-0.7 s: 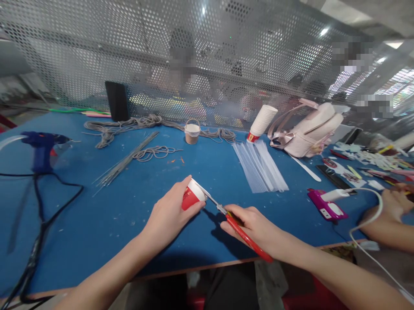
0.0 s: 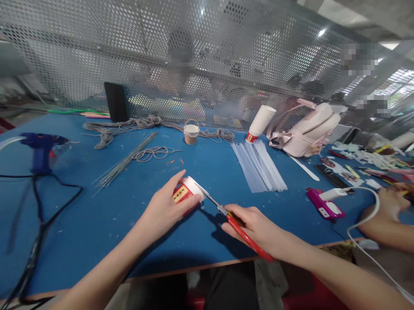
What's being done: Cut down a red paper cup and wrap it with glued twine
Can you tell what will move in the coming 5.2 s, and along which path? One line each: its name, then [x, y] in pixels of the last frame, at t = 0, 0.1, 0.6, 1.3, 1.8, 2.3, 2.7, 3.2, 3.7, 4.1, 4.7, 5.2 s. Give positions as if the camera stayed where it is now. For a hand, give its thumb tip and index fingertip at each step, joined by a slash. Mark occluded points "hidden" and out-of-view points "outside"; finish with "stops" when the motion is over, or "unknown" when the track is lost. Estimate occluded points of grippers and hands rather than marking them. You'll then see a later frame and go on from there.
left hand: [198, 193]/[185, 173] [196, 190]/[187, 176] [198, 193]/[191, 182] [199, 197]/[189, 178] [199, 198]/[189, 177] [198, 195]/[186, 173] [196, 191]/[187, 177] [197, 193]/[185, 176] [199, 195]/[187, 175] stops
right hand: [221, 226]/[220, 222] [222, 226]/[221, 221] [220, 225]/[220, 220] [219, 224]/[220, 218] [218, 224]/[220, 218] [218, 224]/[220, 218] [220, 225]/[220, 215] [219, 224]/[220, 218] [218, 223]/[219, 216] [221, 225]/[220, 215] [219, 224]/[220, 215] [219, 221]/[218, 209]

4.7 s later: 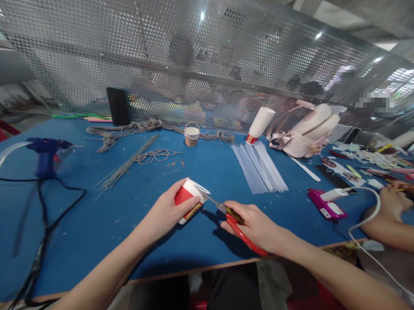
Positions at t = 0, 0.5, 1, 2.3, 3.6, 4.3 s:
scissors with red and yellow handles: [230, 216] [229, 214] [230, 215] [228, 214] [230, 209] [230, 206]
white paper cup rim ring: [199, 186] [200, 186] [199, 185] [196, 183] [194, 184] [189, 183]
left hand: [198, 194]/[190, 181] [201, 196]/[190, 180] [200, 198]/[186, 176] [198, 194]/[191, 184] [202, 200]/[196, 187] [202, 200]/[193, 181]
right hand: [221, 225]/[222, 217] [220, 223]/[219, 211] [221, 224]/[222, 217] [219, 224]/[221, 215] [221, 219]/[221, 207] [223, 215]/[222, 206]

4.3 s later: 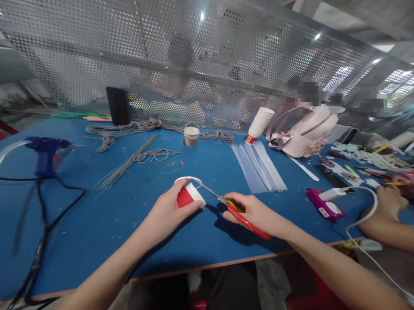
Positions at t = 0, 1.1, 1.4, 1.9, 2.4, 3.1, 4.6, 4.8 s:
red and white paper cup: [190, 199] [188, 191] [188, 191] [189, 196] [179, 196] [144, 198] stops
scissors with red and yellow handles: [229, 205] [227, 204] [227, 205] [228, 208] [232, 198] [222, 165] stops
white paper cup rim ring: [188, 182] [184, 179] [183, 178] [183, 178] [183, 178] [183, 178] [167, 136] [169, 138]
left hand: [201, 199]/[193, 180] [198, 196]/[185, 170] [198, 197]/[185, 170] [201, 199]/[188, 173] [189, 201]/[174, 176] [149, 203]/[133, 180] [148, 210]/[135, 187] [149, 210]/[135, 186]
right hand: [222, 214]/[221, 205] [226, 214]/[224, 194] [225, 217]/[224, 197] [224, 223]/[223, 203] [230, 207]/[228, 193] [222, 168]/[224, 162] [169, 142]/[168, 141] [161, 142]/[162, 142]

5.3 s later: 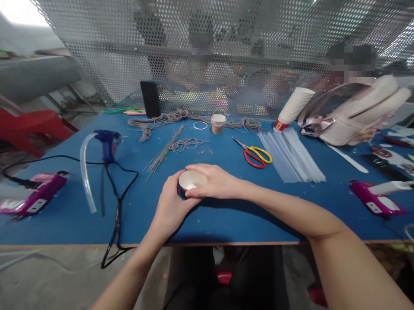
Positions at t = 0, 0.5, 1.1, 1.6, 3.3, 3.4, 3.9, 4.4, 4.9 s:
red and white paper cup: [191, 183] [197, 181] [198, 182] [172, 197] [74, 234] [87, 223] [156, 189] [177, 167] [182, 170]
blue hot glue gun: [107, 142] [107, 142] [107, 142] [107, 142] [165, 125] [179, 131] [221, 155] [232, 165] [231, 172]
left hand: [199, 192]/[186, 172] [201, 191]/[188, 173] [203, 191]/[192, 173] [178, 211]/[163, 188] [79, 246]/[75, 226] [92, 232]/[90, 211] [160, 196]/[153, 178] [183, 173]/[179, 159] [182, 174]/[185, 166]
right hand: [186, 196]/[182, 167] [198, 189]/[195, 164] [200, 180]/[198, 166] [194, 158]/[192, 160] [163, 129]/[155, 131] [170, 133]/[163, 134] [207, 169]/[206, 163] [222, 171]/[221, 171] [222, 188]/[220, 181]

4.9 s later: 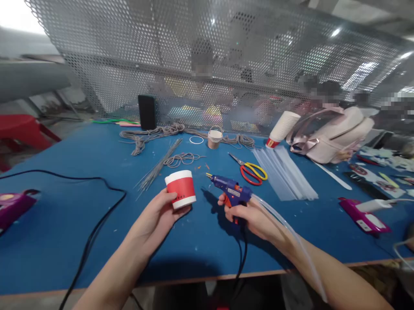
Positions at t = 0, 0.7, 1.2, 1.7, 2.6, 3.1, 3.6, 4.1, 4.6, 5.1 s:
red and white paper cup: [181, 189] [173, 190] [177, 190] [180, 192] [179, 194] [182, 199] [185, 205] stops
blue hot glue gun: [232, 191] [238, 190] [234, 202] [231, 206] [233, 206] [230, 207] [226, 207] [227, 206] [228, 206] [226, 210]
left hand: [181, 193]/[184, 184] [172, 188]/[171, 182] [184, 198]/[172, 179] [188, 201]/[172, 177] [184, 198]/[168, 175] [180, 195]/[184, 183] [187, 200]/[193, 191] [190, 203]/[192, 189] stops
right hand: [224, 210]/[221, 202] [226, 205]/[221, 196] [223, 221]/[220, 216] [221, 224]/[218, 222] [223, 221]/[219, 219] [219, 223]/[217, 221] [217, 224]/[215, 222] [217, 223]/[215, 221] [219, 221]/[218, 221] [214, 226]/[215, 225]

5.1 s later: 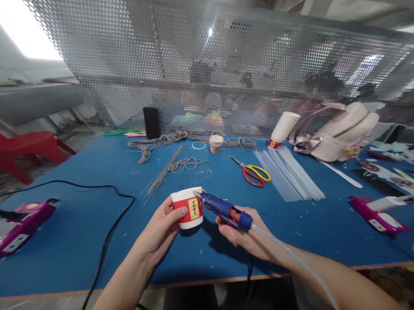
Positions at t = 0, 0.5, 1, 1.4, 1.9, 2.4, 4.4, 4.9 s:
red and white paper cup: [188, 208] [188, 206] [187, 207] [186, 207] [181, 198] [180, 204] [180, 207] [180, 207]
blue hot glue gun: [226, 211] [226, 209] [228, 207] [230, 204] [240, 194] [239, 196] [236, 199] [233, 201]
left hand: [194, 207]/[192, 192] [189, 204]/[194, 194] [186, 205]/[190, 192] [185, 205]/[190, 195] [186, 206]/[167, 188] [188, 206]/[179, 195] unknown
right hand: [217, 228]/[218, 227] [218, 226]/[219, 226] [220, 225]/[220, 224] [223, 219]/[222, 220] [242, 198]/[233, 208] [240, 201]/[231, 212] [237, 204]/[230, 214] [233, 206]/[227, 215]

